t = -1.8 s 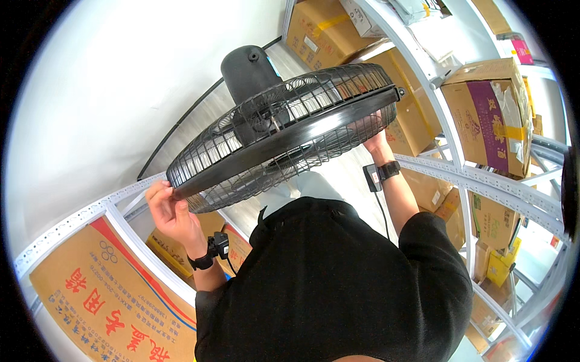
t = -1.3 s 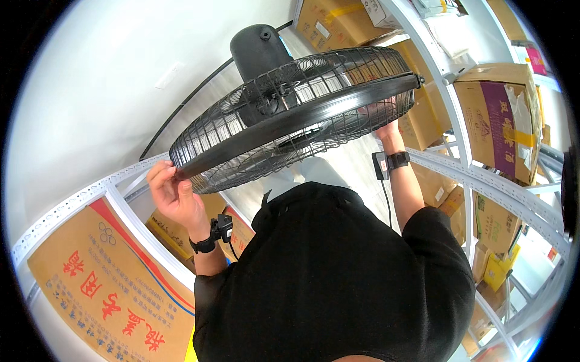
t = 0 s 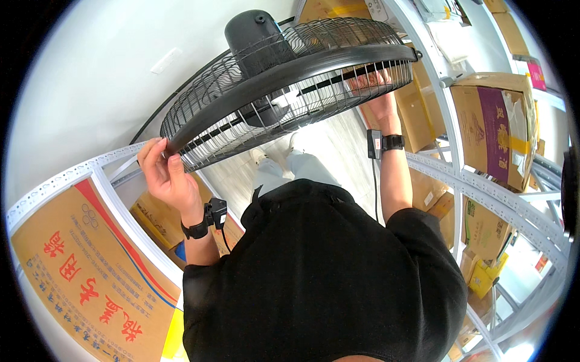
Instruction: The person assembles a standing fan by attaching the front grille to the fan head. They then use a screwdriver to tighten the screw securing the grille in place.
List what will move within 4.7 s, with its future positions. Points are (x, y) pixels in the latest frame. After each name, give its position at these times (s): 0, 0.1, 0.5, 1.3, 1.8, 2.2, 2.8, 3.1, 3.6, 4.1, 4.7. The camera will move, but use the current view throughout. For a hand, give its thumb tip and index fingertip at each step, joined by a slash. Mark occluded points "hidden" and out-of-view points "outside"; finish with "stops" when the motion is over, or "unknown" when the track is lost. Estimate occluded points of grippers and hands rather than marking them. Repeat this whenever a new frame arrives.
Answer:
black wire front fan grille: (292, 113) (293, 114) (292, 109) (292, 107) (295, 112) (300, 107) (301, 109) (298, 115) (297, 115) (294, 103) (305, 98)
left hand: (174, 151)/(162, 141) (174, 150)/(162, 140) (176, 148)/(165, 135) (173, 154)/(167, 135) (162, 156)/(159, 130) (155, 169)/(150, 141) (157, 177)/(153, 147) (158, 176)/(154, 148) (157, 180)/(153, 152) (218, 160)/(148, 147) (211, 168)/(140, 156)
right hand: (385, 72)/(368, 71) (385, 71)/(368, 70) (386, 66)/(372, 69) (383, 68)/(364, 66) (380, 68)/(363, 65) (370, 69)/(358, 62) (375, 68)/(367, 58) (379, 65)/(370, 58) (375, 62)/(365, 57) (365, 60)/(355, 54) (377, 58)/(364, 46)

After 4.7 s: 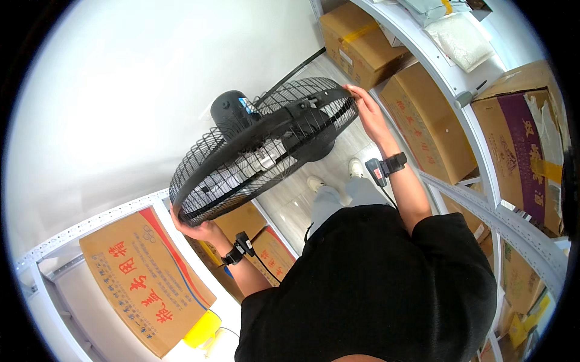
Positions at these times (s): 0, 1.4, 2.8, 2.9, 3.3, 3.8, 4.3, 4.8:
black wire front fan grille: (272, 167) (267, 159) (261, 181) (267, 185) (282, 180) (281, 180) (278, 180) (280, 174)
left hand: (205, 223)/(170, 210) (208, 226)/(174, 214) (203, 208)/(175, 215) (206, 209)/(176, 215) (222, 225)/(178, 214) (220, 228)/(178, 213) (217, 229)/(177, 211) (212, 228)/(175, 210)
right hand: (358, 99)/(346, 87) (338, 110)/(329, 91) (365, 85)/(343, 68) (372, 78)/(355, 69) (363, 103)/(346, 102) (359, 106)/(341, 111) (352, 110)/(337, 116) (352, 108)/(335, 114)

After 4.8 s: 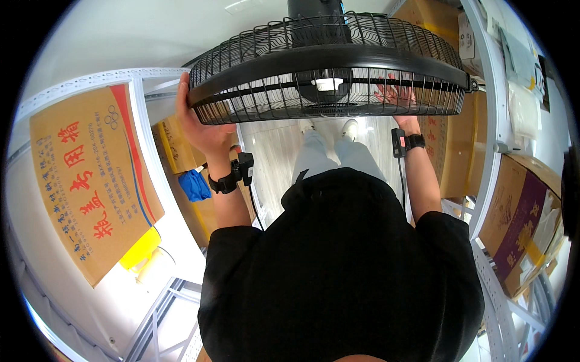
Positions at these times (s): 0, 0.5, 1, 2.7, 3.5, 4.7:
black wire front fan grille: (330, 100) (328, 103) (329, 105) (322, 88) (318, 84) (314, 75)
left hand: (238, 126)/(179, 83) (236, 127)/(178, 82) (234, 122)/(179, 81) (207, 115)/(192, 88) (193, 112)/(183, 90) (195, 109)/(172, 89)
right hand: (412, 84)/(391, 77) (415, 85)/(392, 80) (413, 86)/(395, 80) (431, 80)/(413, 74) (428, 78)/(410, 68) (494, 133)/(483, 120)

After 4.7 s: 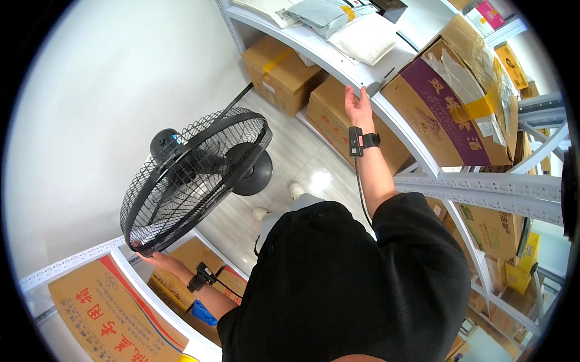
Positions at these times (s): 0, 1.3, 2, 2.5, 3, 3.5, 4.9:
black wire front fan grille: (201, 188) (199, 185) (187, 192) (191, 189) stops
gray and white handled screwdriver: (380, 83) (269, 68) (239, 62) (253, 97) (247, 115) (240, 115) (235, 105)
left hand: (149, 252)/(134, 247) (158, 242)/(135, 242) (167, 223)/(136, 233) (203, 171)/(152, 150) (202, 168)/(156, 155) (201, 168)/(156, 153) (201, 163)/(154, 152)
right hand: (365, 86)/(350, 88) (285, 98)/(271, 91) (271, 80)/(252, 81) (284, 99)/(268, 95) (279, 112)/(267, 101) (274, 106)/(259, 93) (264, 75)/(256, 80)

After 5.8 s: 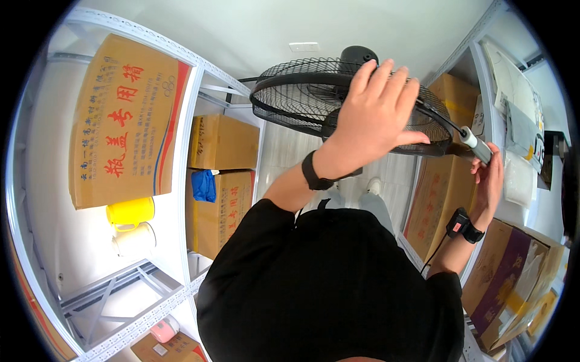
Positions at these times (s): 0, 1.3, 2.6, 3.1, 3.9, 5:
black wire front fan grille: (344, 118) (361, 139) (350, 132) stops
gray and white handled screwdriver: (469, 138) (465, 121) (469, 137) (464, 136) (454, 135) (455, 136)
left hand: (423, 138)/(412, 84) (420, 136)/(412, 73) (453, 134)/(460, 129) (446, 131)/(459, 123) (389, 136)/(404, 73) (395, 139)/(403, 79)
right hand: (493, 153)/(483, 142) (496, 139)/(481, 139) (498, 135)/(475, 154) (490, 147)/(480, 137) (479, 159)/(477, 144) (474, 153)/(471, 138)

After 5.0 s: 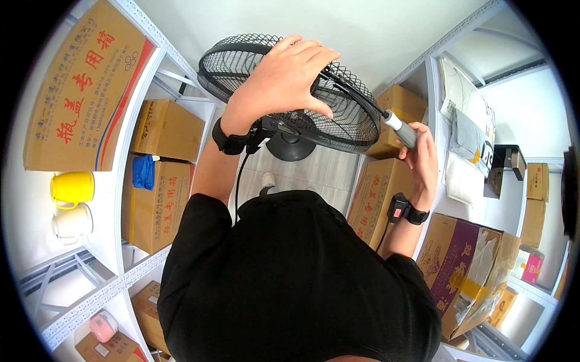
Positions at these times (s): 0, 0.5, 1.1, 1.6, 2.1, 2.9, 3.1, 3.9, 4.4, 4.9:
right hand: (412, 135)/(409, 124) (418, 135)/(412, 123) (406, 139)/(407, 125) (414, 136)/(404, 128) (413, 137)/(410, 128) (413, 143)/(411, 130) (415, 139)/(411, 127) (419, 141)/(414, 130) (422, 139)/(415, 131) (428, 137)/(417, 128)

